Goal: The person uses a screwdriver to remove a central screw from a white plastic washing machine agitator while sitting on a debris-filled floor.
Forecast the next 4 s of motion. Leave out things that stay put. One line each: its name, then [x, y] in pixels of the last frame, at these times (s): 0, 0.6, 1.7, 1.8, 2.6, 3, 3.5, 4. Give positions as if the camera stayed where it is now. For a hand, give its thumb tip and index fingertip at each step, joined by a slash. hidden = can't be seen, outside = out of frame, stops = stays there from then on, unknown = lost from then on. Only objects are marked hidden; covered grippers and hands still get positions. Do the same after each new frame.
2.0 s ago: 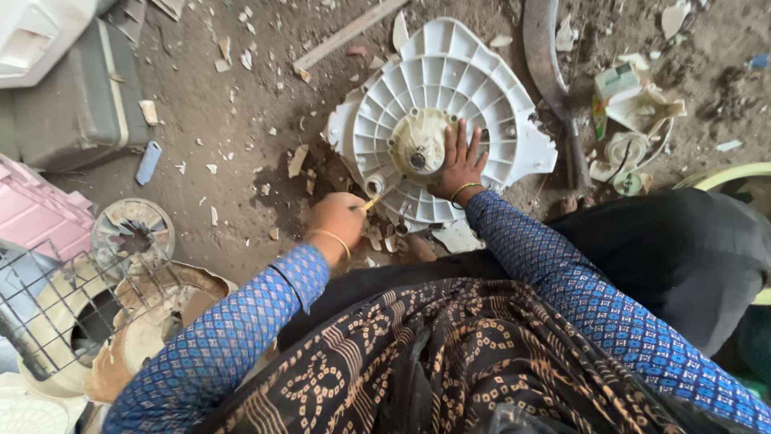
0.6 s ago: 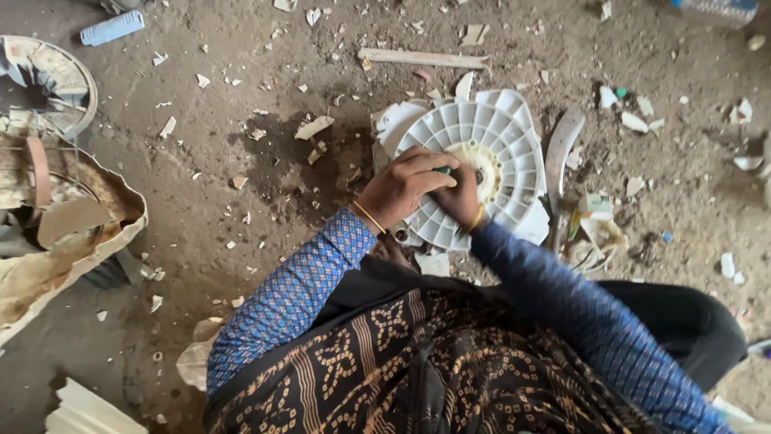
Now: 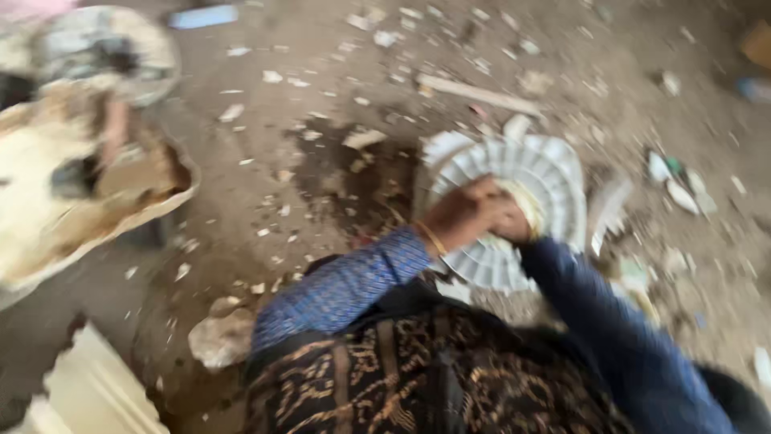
left hand: [509, 220]/[512, 208] [516, 218]/[512, 209] [499, 204]/[510, 189] [500, 205]/[502, 194] [519, 208]/[512, 200] [511, 215]/[511, 199] [521, 207]/[509, 192] [510, 209]/[497, 194]
right hand: [475, 221]/[471, 206] [489, 193]/[490, 173] [482, 207]/[480, 188] [479, 210]/[490, 189] [494, 212]/[508, 189] [485, 214]/[482, 198] [476, 210]/[476, 191] [472, 216]/[496, 189]

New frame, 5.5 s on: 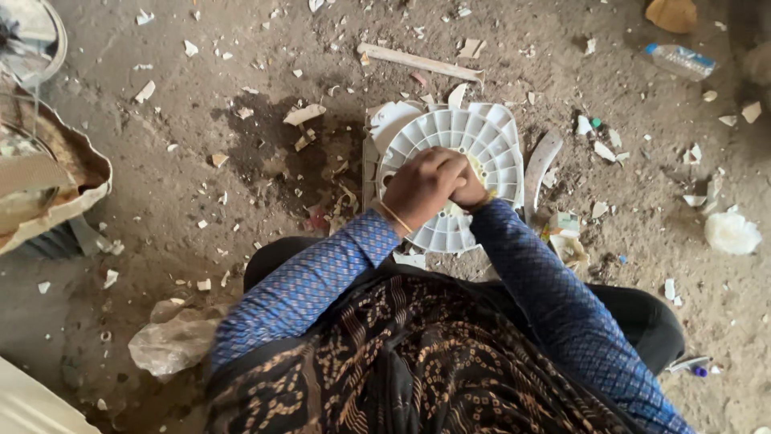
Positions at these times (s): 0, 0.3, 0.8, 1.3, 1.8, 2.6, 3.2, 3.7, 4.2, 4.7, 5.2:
green and yellow screwdriver: hidden hidden [456, 174] [419, 185] [435, 193] [431, 186] [464, 161] [468, 164] [472, 166] [467, 171] [453, 172]
left hand: [463, 177]/[458, 168] [454, 184]/[457, 175] [455, 183]/[448, 180] [416, 185]/[405, 185] [422, 194]/[417, 189] [426, 182]/[418, 176] [496, 162]/[505, 149] [475, 163]/[477, 154] [477, 178]/[472, 159] [478, 177]/[469, 162] [470, 182]/[459, 163]
right hand: [426, 184]/[421, 167] [429, 196]/[421, 180] [457, 188]/[469, 163] [456, 239]/[487, 191] [447, 239]/[477, 193] [450, 234]/[476, 193] [432, 182]/[441, 156] [435, 179]/[453, 151] [434, 187]/[445, 164] [436, 182]/[444, 162] [446, 198]/[448, 175]

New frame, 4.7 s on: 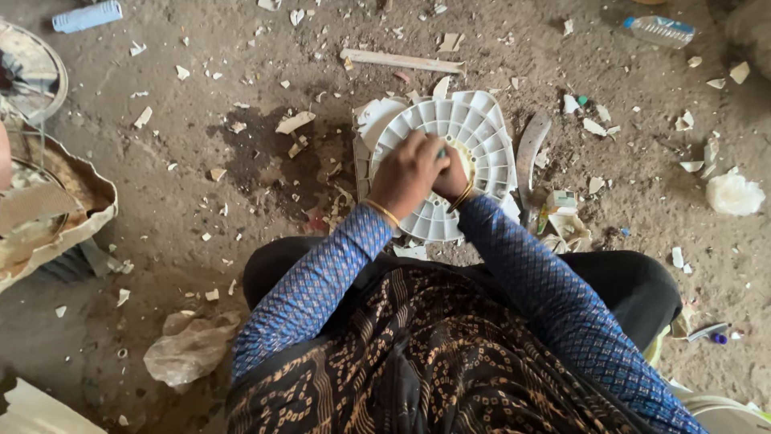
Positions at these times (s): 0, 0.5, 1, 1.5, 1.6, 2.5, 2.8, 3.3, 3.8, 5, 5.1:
green and yellow screwdriver: [441, 153] [424, 156] [467, 169] [468, 208] [461, 208] [448, 208] [447, 193] [443, 180] [440, 188] [418, 205] [409, 197]
left hand: [446, 157]/[436, 144] [438, 163]/[425, 145] [411, 151]/[407, 153] [409, 178]/[406, 181] [410, 178]/[406, 180] [414, 179]/[412, 167] [413, 179]/[395, 179] [427, 174]/[414, 162] [453, 142]/[448, 126] [406, 205]/[405, 205] [394, 195]/[393, 192]
right hand: [416, 168]/[422, 147] [422, 181]/[422, 158] [464, 179]/[461, 163] [465, 215]/[459, 201] [459, 218]/[453, 203] [456, 221]/[452, 209] [451, 210]/[450, 193] [445, 198]/[446, 180] [439, 204]/[437, 186] [423, 213]/[424, 194] [442, 196]/[451, 180]

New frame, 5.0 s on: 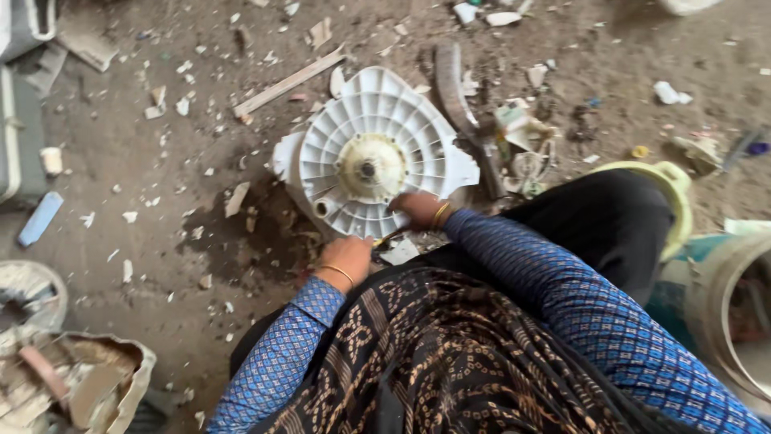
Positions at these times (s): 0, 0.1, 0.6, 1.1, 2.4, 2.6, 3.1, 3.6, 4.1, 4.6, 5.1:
green and yellow screwdriver: [377, 242] [360, 245] [325, 249] [310, 234] [313, 237] [312, 238] [316, 240] [317, 238] [314, 238] [328, 218] [316, 231]
round white ribbed plastic washing machine part: [373, 153] [373, 153] [375, 156] [366, 165] [380, 178] stops
left hand: [364, 251]/[366, 249] [343, 255]/[344, 249] [311, 258]/[314, 249] [301, 249]/[303, 232] [305, 247]/[309, 233] [305, 248]/[306, 232] [309, 249]/[310, 234] [309, 249]/[309, 234] [304, 246]/[308, 236] [312, 224]/[319, 216] [305, 243]/[302, 240]
right hand: [398, 232]/[391, 212] [409, 202]/[410, 179] [428, 187]/[476, 159] [396, 229]/[421, 232] [407, 194]/[428, 154] [405, 210]/[413, 166] [410, 209]/[415, 174] [410, 209]/[416, 180] [402, 207]/[399, 192] outside [294, 266]/[277, 213]

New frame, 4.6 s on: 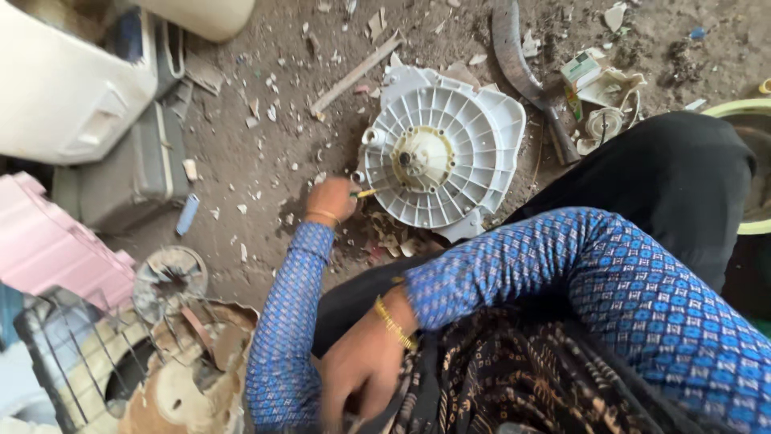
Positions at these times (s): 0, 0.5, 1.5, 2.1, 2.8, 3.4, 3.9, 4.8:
green and yellow screwdriver: [364, 193] [356, 205] [352, 202] [354, 210] [349, 213] [343, 214] [350, 217] [351, 214]
left hand: [350, 199]/[356, 192] [346, 216]/[345, 214] [338, 215]/[337, 212] [353, 223]/[346, 228] [342, 228]/[343, 221] [334, 225]/[334, 215] [341, 232]/[343, 227] [347, 222]/[351, 222]
right hand: outside/[337, 427] [320, 228]/[307, 186] [415, 203]/[409, 153] [402, 203]/[413, 152] [409, 205]/[411, 151] stops

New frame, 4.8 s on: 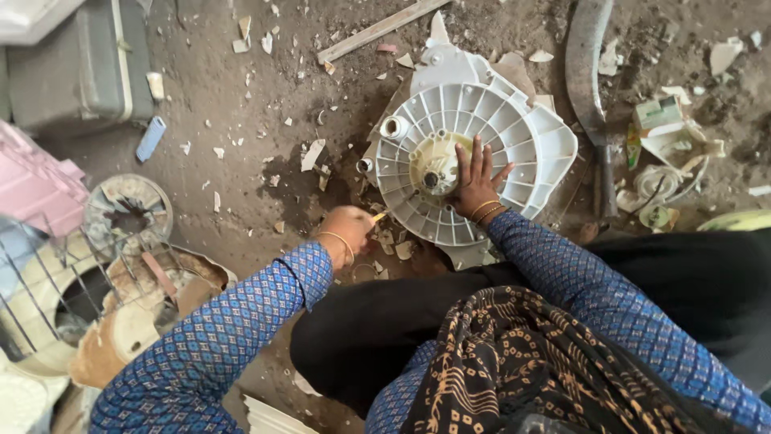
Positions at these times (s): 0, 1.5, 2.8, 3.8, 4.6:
green and yellow screwdriver: [377, 217] [377, 209] [373, 200] [380, 206] [364, 179]
left hand: [372, 226]/[375, 225] [360, 220]/[356, 213] [371, 211]/[359, 205] [358, 221]/[362, 209] [369, 186]/[358, 171]
right hand: [443, 205]/[459, 145] [446, 207]/[458, 146] [448, 199]/[464, 139] [452, 199]/[460, 139] [422, 200]/[425, 147]

